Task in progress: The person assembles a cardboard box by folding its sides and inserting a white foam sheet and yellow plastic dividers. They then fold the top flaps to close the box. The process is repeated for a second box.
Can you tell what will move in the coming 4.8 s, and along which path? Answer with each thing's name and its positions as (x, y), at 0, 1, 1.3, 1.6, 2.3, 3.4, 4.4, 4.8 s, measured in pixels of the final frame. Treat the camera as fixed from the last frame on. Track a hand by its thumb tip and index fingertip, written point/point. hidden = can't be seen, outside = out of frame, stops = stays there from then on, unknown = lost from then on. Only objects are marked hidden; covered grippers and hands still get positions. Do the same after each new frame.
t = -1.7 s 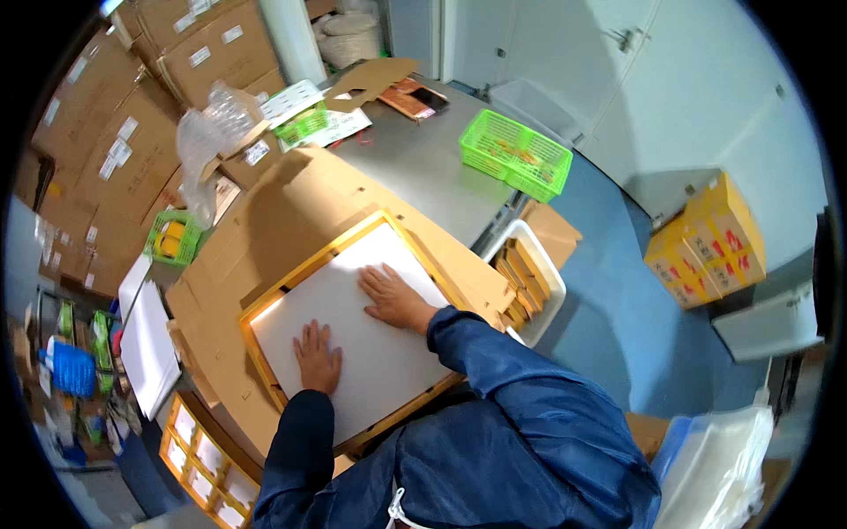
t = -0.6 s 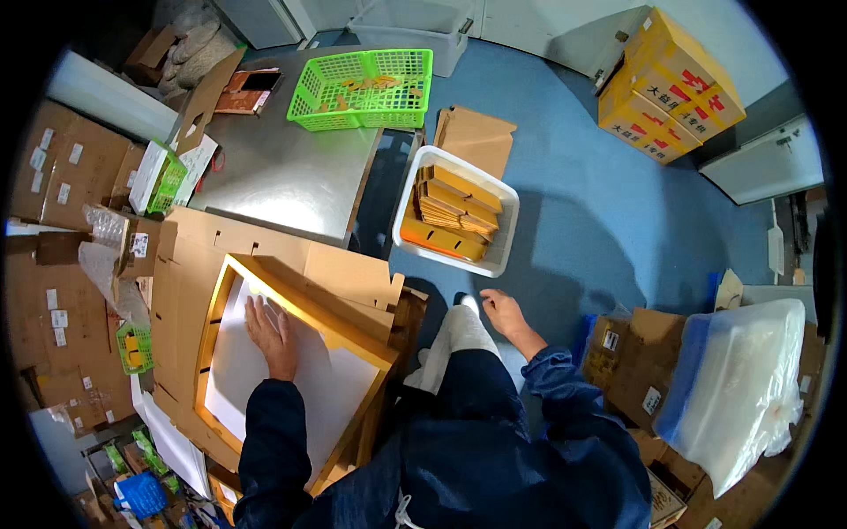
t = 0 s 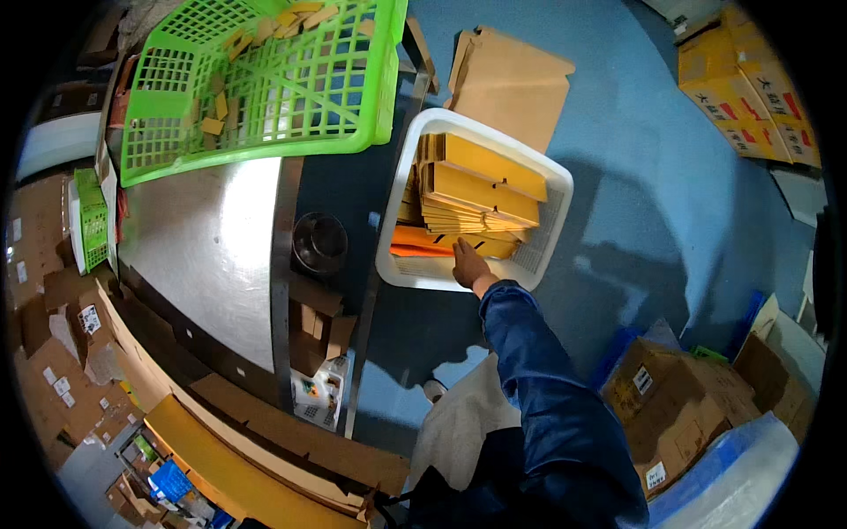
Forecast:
yellow cardboard box with white liner: (232, 469) (217, 481) (212, 480) (222, 481) (260, 477) (234, 490) (264, 477) (266, 477)
long yellow slotted divider strip: hidden hidden (455, 257) (452, 257) (370, 348) (248, 299) stops
stack of short yellow divider strips: hidden hidden hidden hidden hidden (511, 185) (549, 331) (200, 334)
left hand: (257, 446)/(247, 437) (259, 448)/(248, 442) (258, 449)/(248, 443) (261, 450)/(248, 443) (255, 446)/(234, 436) (241, 445)/(217, 433) (252, 449)/(226, 440) (241, 445)/(219, 429)
right hand: (459, 263)/(455, 244) (441, 276)/(436, 263) (444, 270)/(436, 259) (453, 259)/(450, 257) (326, 303)/(319, 266) (493, 159)/(486, 165) (597, 392)/(569, 358) (289, 289)/(276, 269)

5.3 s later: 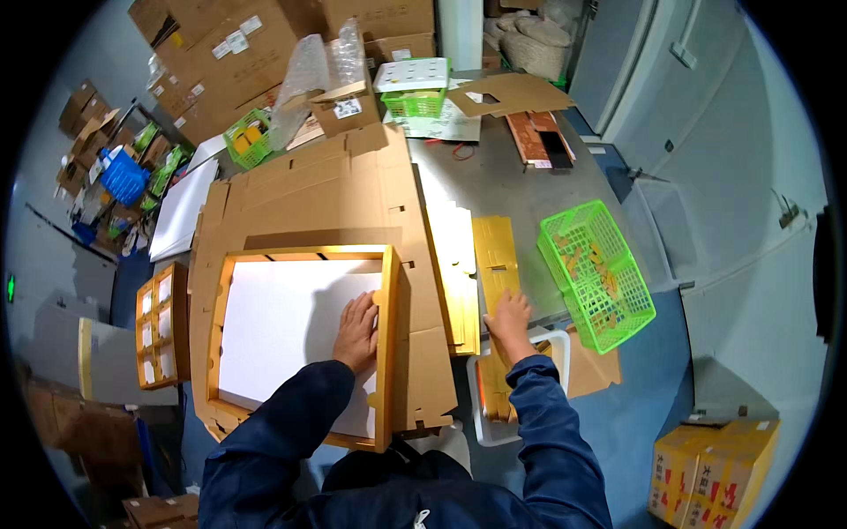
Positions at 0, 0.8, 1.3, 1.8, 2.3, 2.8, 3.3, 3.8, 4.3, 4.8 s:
yellow cardboard box with white liner: (304, 341) (313, 337) (319, 332) (295, 334) stops
long yellow slotted divider strip: (499, 278) (509, 289) (482, 272) (322, 415) (269, 415) (208, 390) (192, 382) (185, 351) (198, 315) (246, 319)
left hand: (377, 326)/(378, 303) (397, 322)/(394, 301) (385, 307)/(387, 289) (317, 373)/(336, 360) (274, 394)/(288, 373) (215, 373)/(230, 358) (176, 338)/(184, 329) (212, 356)/(228, 346) (243, 352)/(261, 340) (243, 377)/(239, 349)
right hand: (486, 316)/(509, 289) (501, 313)/(524, 291) (495, 301)/(516, 264) (321, 403)/(322, 359) (292, 395)/(284, 383) (265, 434)/(292, 382) (268, 439)/(291, 391) (266, 412)/(284, 372) (282, 381)/(297, 382) (341, 363)/(353, 358)

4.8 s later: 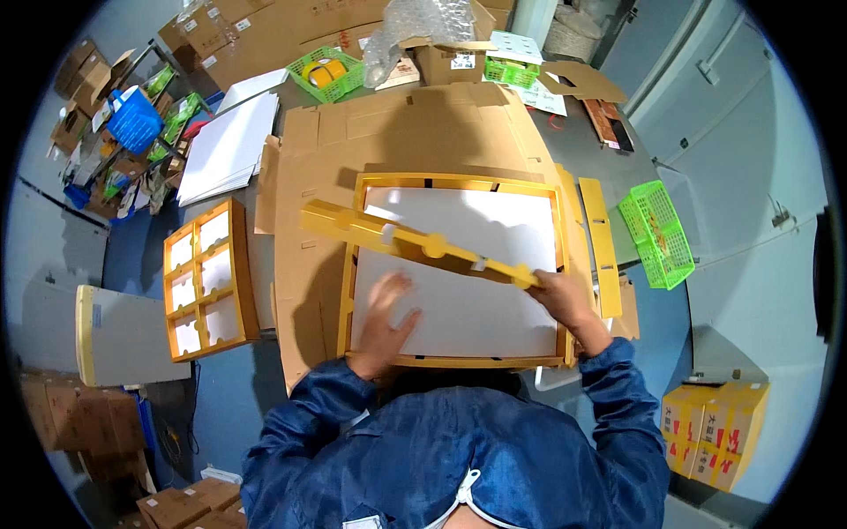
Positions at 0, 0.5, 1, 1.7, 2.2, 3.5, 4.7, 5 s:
yellow cardboard box with white liner: (454, 274) (454, 274) (454, 274) (460, 264) (453, 266) (447, 267) (428, 257) (426, 257)
long yellow slotted divider strip: (423, 246) (475, 270) (478, 270) (476, 277) (464, 277) (427, 283) (422, 251) (422, 251)
left hand: (421, 314)/(413, 282) (388, 303)/(378, 297) (380, 288)/(373, 273) (364, 289)/(355, 279) (357, 281)/(342, 268) (532, 267)/(530, 265) (309, 237)/(289, 219) (319, 218)/(308, 209)
right hand: (526, 289)/(535, 284) (567, 276)/(560, 236) (402, 286)/(409, 277) (384, 269)/(393, 264) (375, 270)/(371, 256) (547, 305)/(557, 279) (576, 258)/(589, 242) (564, 244)/(563, 231)

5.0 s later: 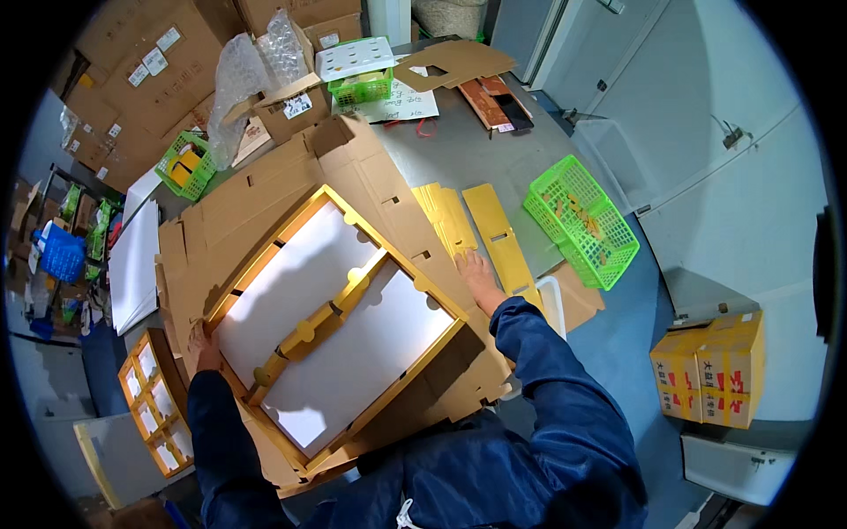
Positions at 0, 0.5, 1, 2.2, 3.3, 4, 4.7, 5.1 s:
yellow cardboard box with white liner: (328, 328) (291, 316) (317, 347) stops
short yellow divider strip: (457, 238) (467, 240) (469, 247) (363, 363) (336, 320) (415, 273) (378, 313) (326, 344)
left hand: (217, 330)/(206, 323) (225, 397)/(216, 387) (293, 463)/(283, 457) (325, 380)/(335, 361) (345, 364)/(357, 365) (504, 283)/(506, 266) (365, 339)/(375, 321) (317, 356)/(326, 335)
right hand: (467, 269)/(463, 255) (472, 265)/(469, 249) (462, 268)/(468, 240) (364, 389)/(348, 350) (373, 364)/(378, 311) (439, 334)/(473, 280) (385, 360)/(393, 302) (387, 390)/(375, 323)

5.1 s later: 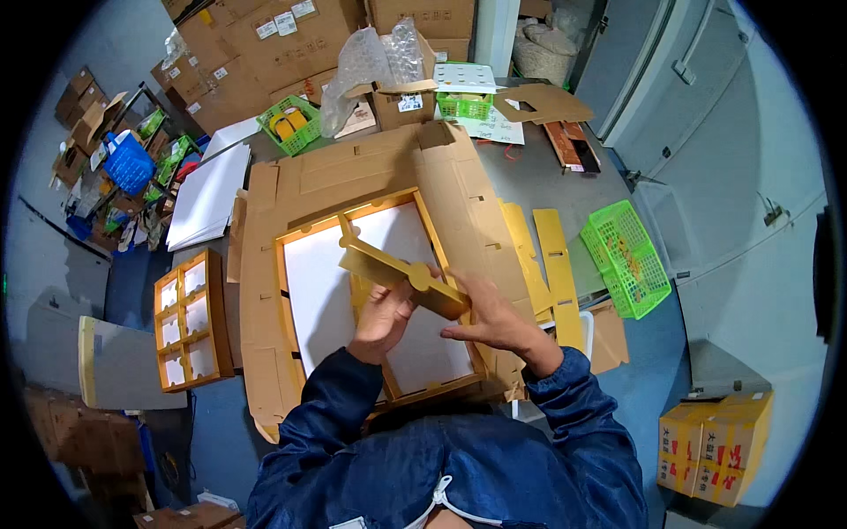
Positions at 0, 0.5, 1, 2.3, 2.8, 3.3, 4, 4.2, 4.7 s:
short yellow divider strip: (408, 280) (383, 291) (388, 331) (392, 317) (351, 283) (356, 288) (371, 269) stops
left hand: (404, 281)/(416, 267) (351, 282)/(364, 267) (328, 349)/(320, 339) (348, 343)/(341, 340) (305, 313)/(298, 311) (310, 314)/(305, 309) (312, 312)/(301, 311) (306, 304)/(293, 282) (359, 273)/(357, 266)
right hand: (449, 332)/(455, 272) (452, 337)/(460, 321) (461, 345)/(463, 314) (380, 330)/(373, 317) (315, 311)/(320, 298) (320, 311)/(329, 300) (313, 293)/(322, 285) (317, 289)/(319, 262) (384, 268)/(393, 259)

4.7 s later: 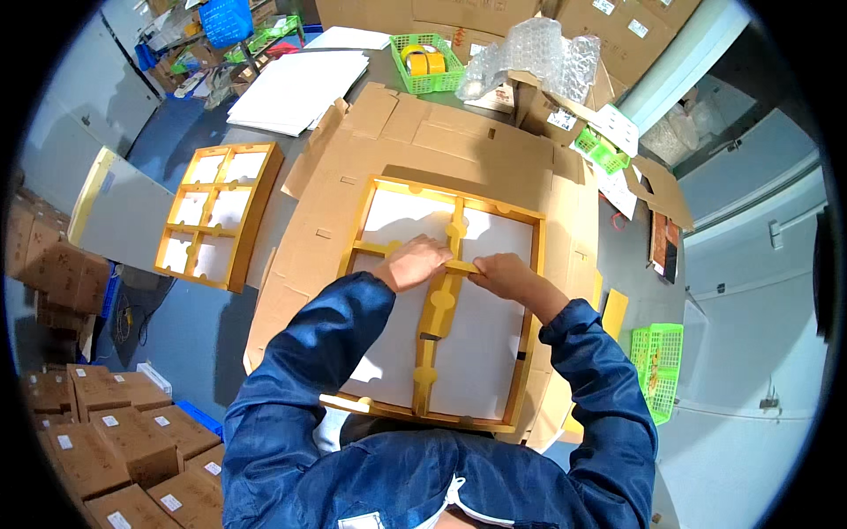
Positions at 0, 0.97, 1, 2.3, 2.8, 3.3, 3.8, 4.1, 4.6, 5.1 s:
yellow cardboard box with white liner: (439, 302) (439, 302) (439, 302) (439, 302) (403, 284) (365, 292) (373, 298) (392, 301) stops
long yellow slotted divider strip: (441, 304) (444, 278) (444, 279) (377, 300) stops
long yellow slotted divider strip: (614, 317) (614, 317) (614, 317) (614, 317) (600, 343) (601, 356) stops
short yellow divider strip: (453, 266) (446, 260) (447, 260) (459, 263) (384, 234) (353, 224) (361, 225) (356, 275) stops
short yellow divider strip: hidden hidden hidden hidden (572, 328) (571, 327) (591, 324) (570, 283) (513, 330) (533, 342)
left hand: (442, 267)/(443, 258) (448, 277)/(440, 272) (447, 277)/(439, 272) (509, 279)/(510, 276) (429, 212)/(424, 208) (366, 210)/(358, 210) (371, 207)/(363, 194) (524, 317)/(529, 310) (502, 342)/(510, 343) (506, 355)/(503, 366)
right hand: (470, 275)/(481, 270) (472, 272)/(481, 270) (472, 272)/(481, 270) (518, 317)/(523, 314) (585, 352)/(604, 354) (562, 340)/(573, 327) (580, 341)/(599, 330) (574, 352)/(610, 320) (523, 370)/(550, 339) (532, 360)/(538, 345)

